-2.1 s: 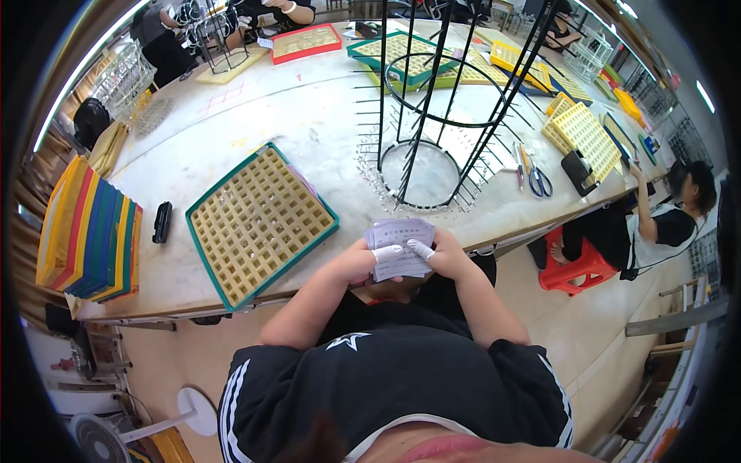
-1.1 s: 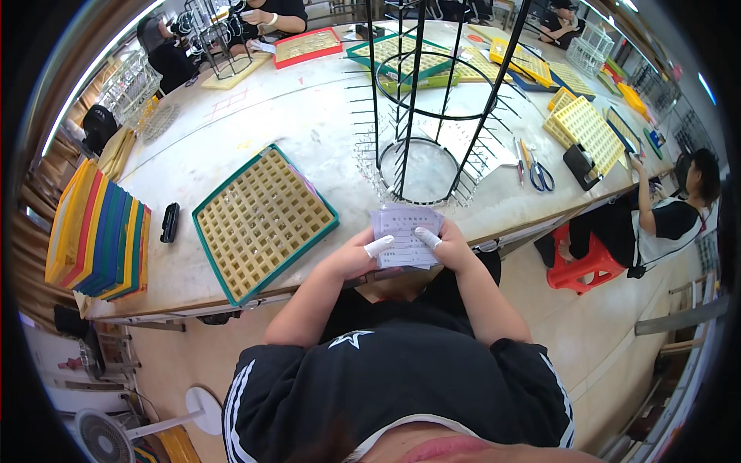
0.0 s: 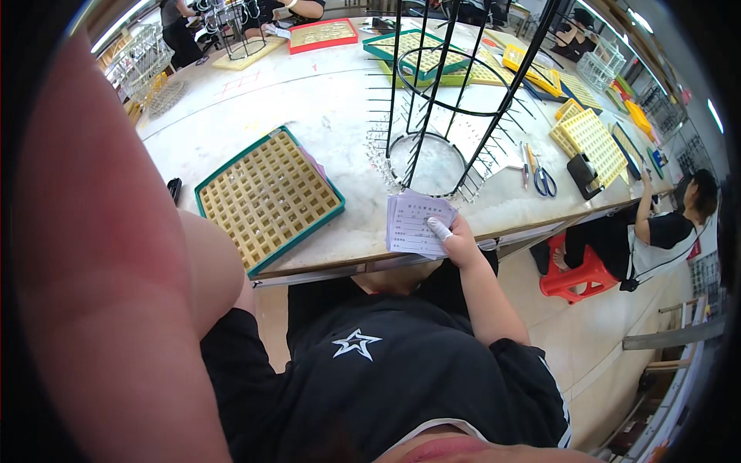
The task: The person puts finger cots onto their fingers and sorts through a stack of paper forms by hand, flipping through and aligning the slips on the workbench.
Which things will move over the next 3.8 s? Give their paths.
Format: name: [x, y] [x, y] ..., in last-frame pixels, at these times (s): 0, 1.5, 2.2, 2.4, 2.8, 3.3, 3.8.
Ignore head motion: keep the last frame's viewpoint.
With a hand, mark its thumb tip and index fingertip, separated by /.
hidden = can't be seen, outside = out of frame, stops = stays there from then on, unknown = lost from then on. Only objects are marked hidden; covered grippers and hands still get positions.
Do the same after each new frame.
stack of paper forms: [419, 225] [417, 227] [417, 226] [417, 225] [417, 225] [382, 236] [380, 228]
left hand: [220, 265]/[189, 123] [129, 405]/[86, 330] [118, 448]/[95, 409] [108, 437]/[90, 398] unknown

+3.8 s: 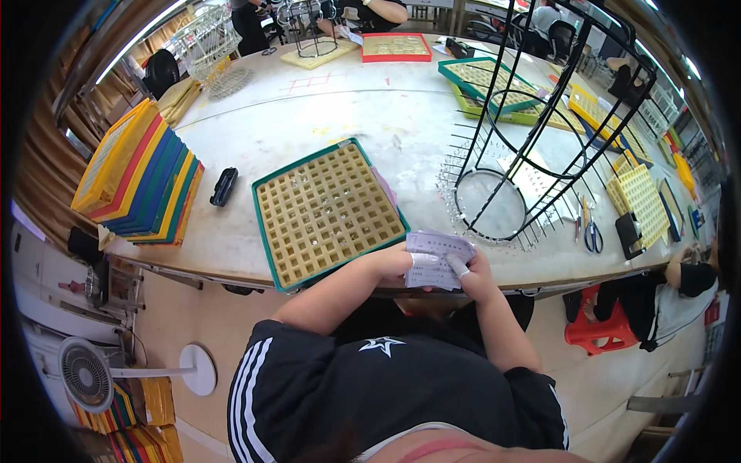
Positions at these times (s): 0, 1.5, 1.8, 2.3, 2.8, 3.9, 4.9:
stack of paper forms: [438, 259] [427, 245] [426, 247] [422, 246] [425, 246] [434, 255] [433, 260]
left hand: [439, 259]/[452, 254] [424, 255]/[438, 241] [422, 261]/[435, 241] [414, 245]/[433, 235] [421, 254]/[432, 237] [420, 246]/[436, 234] [426, 262]/[434, 238]
right hand: [448, 258]/[445, 243] [445, 254]/[448, 240] [446, 256]/[448, 249] [499, 270]/[500, 254] [530, 269]/[531, 254] [460, 282]/[459, 271] [461, 283]/[461, 264]

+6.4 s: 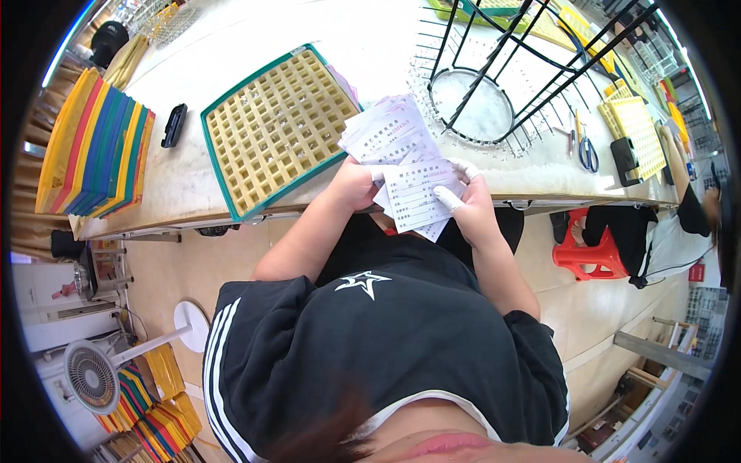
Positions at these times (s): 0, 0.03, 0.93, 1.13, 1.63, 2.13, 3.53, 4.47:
stack of paper forms: [404, 166] [404, 166] [401, 162] [404, 158] [406, 154] [398, 162] [430, 243] [433, 249]
left hand: [396, 170]/[403, 135] [396, 171]/[403, 137] [363, 151]/[405, 138] [400, 162]/[412, 146] [399, 156]/[418, 143] [387, 161]/[405, 148] [404, 250]/[444, 233] [426, 252]/[445, 237]
right hand: [441, 185]/[447, 170] [441, 184]/[447, 170] [425, 168]/[430, 160] [426, 165]/[435, 153] [627, 426]/[638, 401] [604, 424]/[608, 412] [449, 219]/[445, 203] [445, 217]/[441, 183]

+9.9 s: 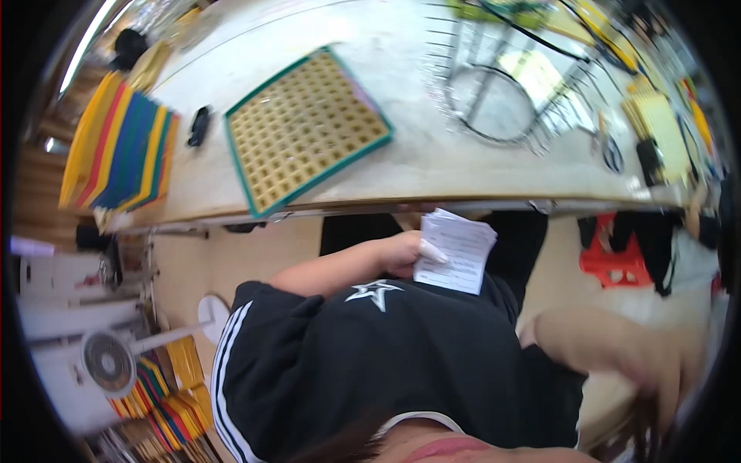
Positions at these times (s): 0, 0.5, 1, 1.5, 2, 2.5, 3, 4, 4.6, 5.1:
stack of paper forms: [454, 250] [444, 250] [443, 250] [421, 165] [412, 168] stops
left hand: [445, 262]/[466, 249] [436, 260]/[456, 250] [437, 260]/[456, 248] [416, 170]/[421, 151] [397, 178]/[372, 131] [441, 281]/[440, 253] [440, 252]/[452, 253] [430, 297]/[439, 273] [441, 259]/[441, 231] [393, 157]/[389, 132]
right hand: [687, 379]/[683, 386] [565, 242]/[635, 189] [572, 253]/[638, 196] [544, 223]/[562, 179] [518, 216]/[530, 175] [502, 312]/[537, 254] [489, 326]/[516, 281] [480, 336]/[508, 288] [530, 289]/[543, 233] [570, 174]/[572, 166]

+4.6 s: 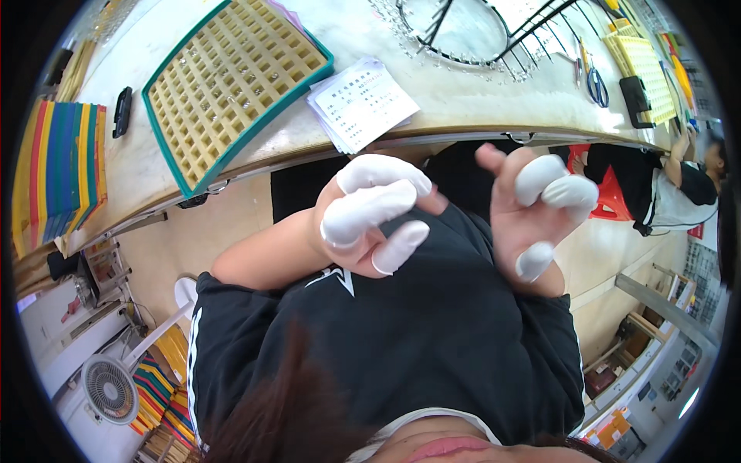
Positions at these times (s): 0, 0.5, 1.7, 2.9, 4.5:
left hand: [418, 224]/[418, 194] [345, 92]/[338, 62] [356, 24]/[351, 13] [334, 91]/[343, 66] [341, 93]/[347, 79]
right hand: [539, 269]/[554, 192] [560, 110]/[562, 101] [544, 110]/[551, 97] [542, 112]/[549, 98] [541, 106]/[545, 99]

